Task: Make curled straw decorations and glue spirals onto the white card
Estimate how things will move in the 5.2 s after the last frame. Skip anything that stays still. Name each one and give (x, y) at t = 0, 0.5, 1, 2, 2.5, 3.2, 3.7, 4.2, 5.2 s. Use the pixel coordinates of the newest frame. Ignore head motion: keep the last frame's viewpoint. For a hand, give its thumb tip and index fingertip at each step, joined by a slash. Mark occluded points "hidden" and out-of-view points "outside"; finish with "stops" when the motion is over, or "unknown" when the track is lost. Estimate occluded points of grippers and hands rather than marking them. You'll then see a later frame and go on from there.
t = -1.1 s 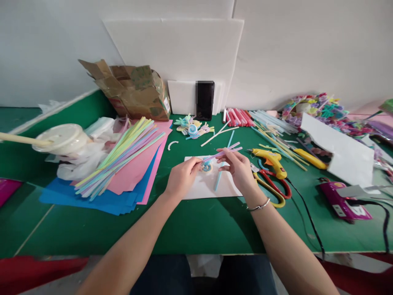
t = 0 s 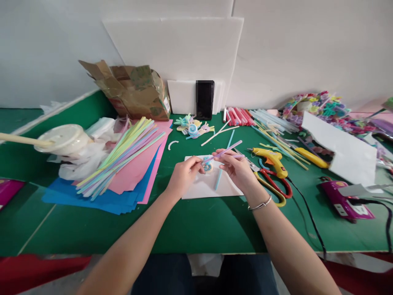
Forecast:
left hand: (201, 163)/(203, 168) (207, 161)/(204, 167) (208, 167)/(204, 160) (203, 163)/(200, 170) (200, 161)/(197, 169) (203, 164)/(204, 163) (198, 160)/(198, 164) (203, 161)/(198, 167) (200, 164)/(199, 157)
right hand: (220, 154)/(217, 151) (219, 156)/(217, 153) (223, 151)/(221, 150) (226, 147)/(222, 153) (226, 148)/(222, 153) (229, 146)/(225, 150) (224, 149)/(221, 151) (227, 148)/(221, 150) (233, 144)/(228, 146)

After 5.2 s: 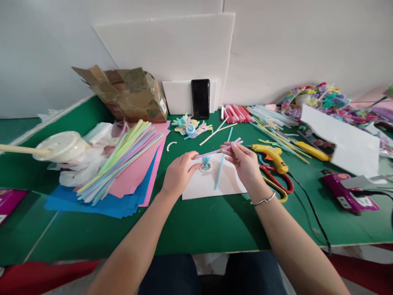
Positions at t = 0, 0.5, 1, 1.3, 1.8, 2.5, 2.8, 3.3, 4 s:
left hand: (199, 164)/(198, 157) (198, 166)/(196, 168) (198, 163)/(197, 166) (196, 161)/(197, 158) (198, 162)/(198, 161) (199, 165)/(197, 168) (198, 165)/(195, 167) (196, 162)/(193, 165) (195, 161)/(192, 157)

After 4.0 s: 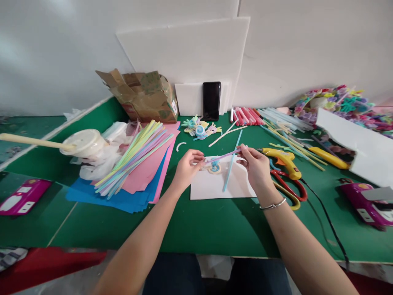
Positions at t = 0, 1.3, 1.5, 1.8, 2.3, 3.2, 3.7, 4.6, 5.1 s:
left hand: (205, 161)/(201, 157) (207, 160)/(203, 167) (210, 162)/(207, 162) (203, 162)/(203, 163) (209, 164)/(211, 166) (208, 164)/(213, 164) (209, 165)/(213, 164) (202, 162)/(201, 163) (199, 153)/(196, 156)

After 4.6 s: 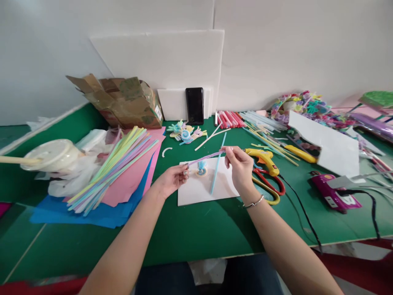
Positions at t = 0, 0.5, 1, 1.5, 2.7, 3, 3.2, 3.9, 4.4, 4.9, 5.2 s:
twisted purple and blue straws: (205, 157) (202, 157) (195, 158) stops
long light blue straw: (218, 162) (218, 162) (220, 162) (221, 149) (203, 166) (200, 182) (198, 176) (199, 173) (193, 186) (194, 189) (207, 184)
left hand: (189, 167)/(187, 169) (184, 159)/(181, 162) (177, 161)/(180, 161) (181, 156)/(185, 157) (187, 161)/(189, 166) (199, 174)/(199, 180) (190, 165)/(191, 170) (190, 163)/(191, 168) (199, 169)/(197, 179) (205, 175)/(203, 183) (197, 164)/(200, 165)
right hand: (227, 148)/(222, 151) (222, 148)/(221, 155) (220, 167)/(220, 170) (219, 158)/(218, 161) (206, 164)/(207, 176) (203, 167)/(203, 174) (204, 167)/(204, 173) (205, 164)/(205, 171) (199, 171)/(203, 180) (200, 169)/(201, 176) (202, 169)/(203, 178)

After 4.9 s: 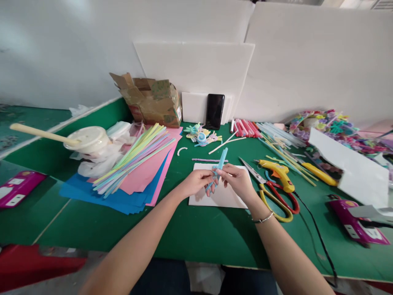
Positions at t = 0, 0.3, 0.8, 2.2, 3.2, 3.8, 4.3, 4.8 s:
long light blue straw: (208, 189) (221, 187) (213, 202) (213, 200) (217, 200) (212, 201) (210, 201) (205, 201)
left hand: (221, 177)/(216, 186) (213, 166)/(215, 167) (213, 169)/(213, 169) (216, 170)/(212, 169) (213, 169)/(213, 162) (212, 170)/(212, 166) stops
right hand: (216, 171)/(215, 178) (219, 171)/(218, 180) (210, 183)/(213, 193) (212, 173)/(210, 186) (212, 177)/(208, 183) (211, 178)/(206, 186) stops

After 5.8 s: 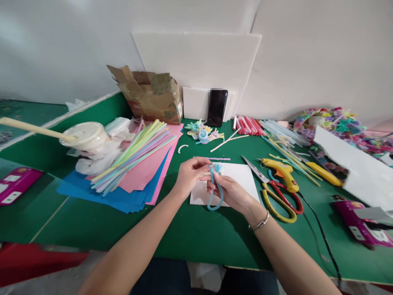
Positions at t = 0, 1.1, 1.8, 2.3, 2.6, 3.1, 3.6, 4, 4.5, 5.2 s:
long light blue straw: (215, 198) (201, 165) (202, 165) (202, 164) (202, 163) (202, 164) (202, 163) (202, 163) (203, 163) (220, 189)
left hand: (213, 165)/(209, 165) (187, 150)/(182, 151) (186, 149)/(181, 150) (187, 149)/(182, 150) (186, 149)/(182, 150) (185, 149)/(181, 150) (186, 150)/(181, 150) (186, 150)/(181, 150) (187, 149)/(183, 150) (215, 166)/(215, 159)
right hand: (213, 174)/(202, 182) (213, 172)/(215, 176) (216, 173)/(221, 178) (216, 172)/(220, 176) (217, 170)/(218, 173) (213, 176)/(210, 167) (218, 171)/(212, 168) (219, 171)/(213, 171) (215, 173)/(212, 168) (213, 172)/(211, 184)

